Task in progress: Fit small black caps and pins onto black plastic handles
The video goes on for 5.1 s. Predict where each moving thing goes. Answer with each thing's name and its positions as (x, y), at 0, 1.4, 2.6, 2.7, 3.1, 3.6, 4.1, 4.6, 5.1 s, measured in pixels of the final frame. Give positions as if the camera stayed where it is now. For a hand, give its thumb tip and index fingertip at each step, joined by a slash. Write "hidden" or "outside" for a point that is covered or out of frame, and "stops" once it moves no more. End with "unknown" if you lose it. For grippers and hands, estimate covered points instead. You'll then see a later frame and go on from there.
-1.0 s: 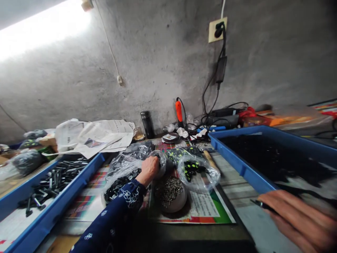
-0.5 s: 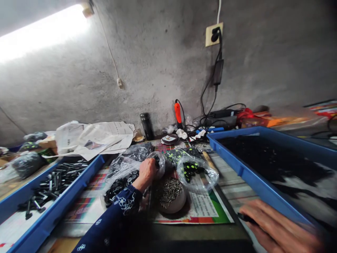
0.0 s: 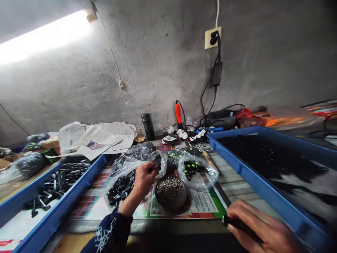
long black plastic handle: (241, 227) outside outside outside outside outside outside outside outside
small black cap: (155, 167) (170, 247) outside outside outside outside outside outside outside
left hand: (159, 168)/(157, 173) outside outside outside outside outside outside outside outside
right hand: (229, 220)/(227, 221) outside outside outside outside outside outside outside outside

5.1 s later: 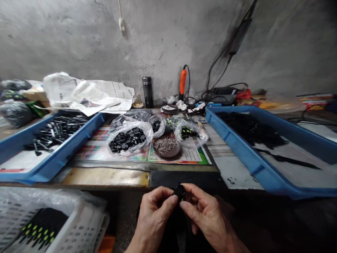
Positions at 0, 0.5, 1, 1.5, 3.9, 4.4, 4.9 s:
long black plastic handle: (180, 205) (180, 207) (180, 209) (180, 214) hidden hidden (155, 192)
right hand: (179, 199)/(175, 189) (179, 200)/(176, 190) (179, 200)/(175, 191) (180, 202)/(175, 189) (145, 136)/(143, 134) (145, 144)/(143, 143) (170, 176)/(168, 177)

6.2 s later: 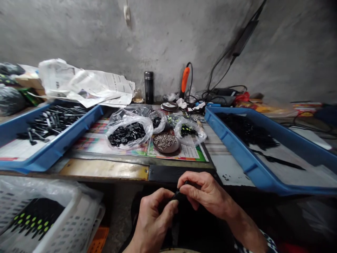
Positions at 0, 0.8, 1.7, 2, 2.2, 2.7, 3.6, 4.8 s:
long black plastic handle: (175, 200) (176, 198) (152, 171) (151, 169) (152, 170) (154, 172) (164, 180) (167, 185)
black plastic lever cap: (180, 191) (177, 192) (155, 166) (154, 163) (155, 164) (156, 166) (167, 172) (170, 174)
small metal pin: hidden hidden hidden hidden hidden (170, 152) (166, 178) hidden
left hand: (178, 200)/(178, 207) (180, 195)/(174, 204) (154, 170)/(153, 180) (153, 167)/(152, 177) (153, 168)/(151, 177) (156, 170)/(153, 179) (170, 180)/(166, 186) (173, 184)/(169, 193)
right hand: (178, 186)/(179, 192) (175, 183)/(178, 193) (168, 153)/(164, 147) (167, 151)/(164, 150) (168, 150)/(167, 153) (172, 151)/(172, 154) (172, 177)/(170, 184) (165, 177)/(168, 186)

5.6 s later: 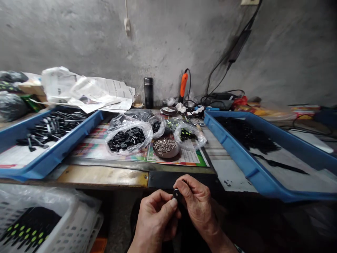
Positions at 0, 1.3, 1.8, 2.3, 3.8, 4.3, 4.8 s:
long black plastic handle: (176, 200) (175, 200) (176, 201) (173, 198) (176, 182) (169, 176) (163, 171)
black plastic lever cap: (177, 193) (176, 194) (178, 195) (176, 189) (177, 179) (171, 172) (165, 165)
right hand: (177, 179)/(176, 192) (176, 182)/(175, 194) (177, 181)/(176, 195) (172, 193)/(173, 191) (178, 166)/(182, 178) (190, 137)/(186, 138) (188, 135)/(187, 137)

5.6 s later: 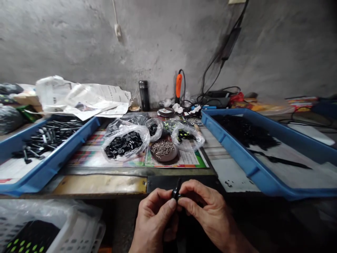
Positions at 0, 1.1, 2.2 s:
long black plastic handle: (175, 198) (175, 201) (182, 199)
black plastic lever cap: (177, 188) (179, 192) (184, 190)
left hand: (177, 198)/(174, 199) (181, 205)/(177, 211) (179, 208)/(181, 207)
right hand: (180, 197)/(180, 199) (178, 200)/(185, 188) (185, 195)/(188, 200)

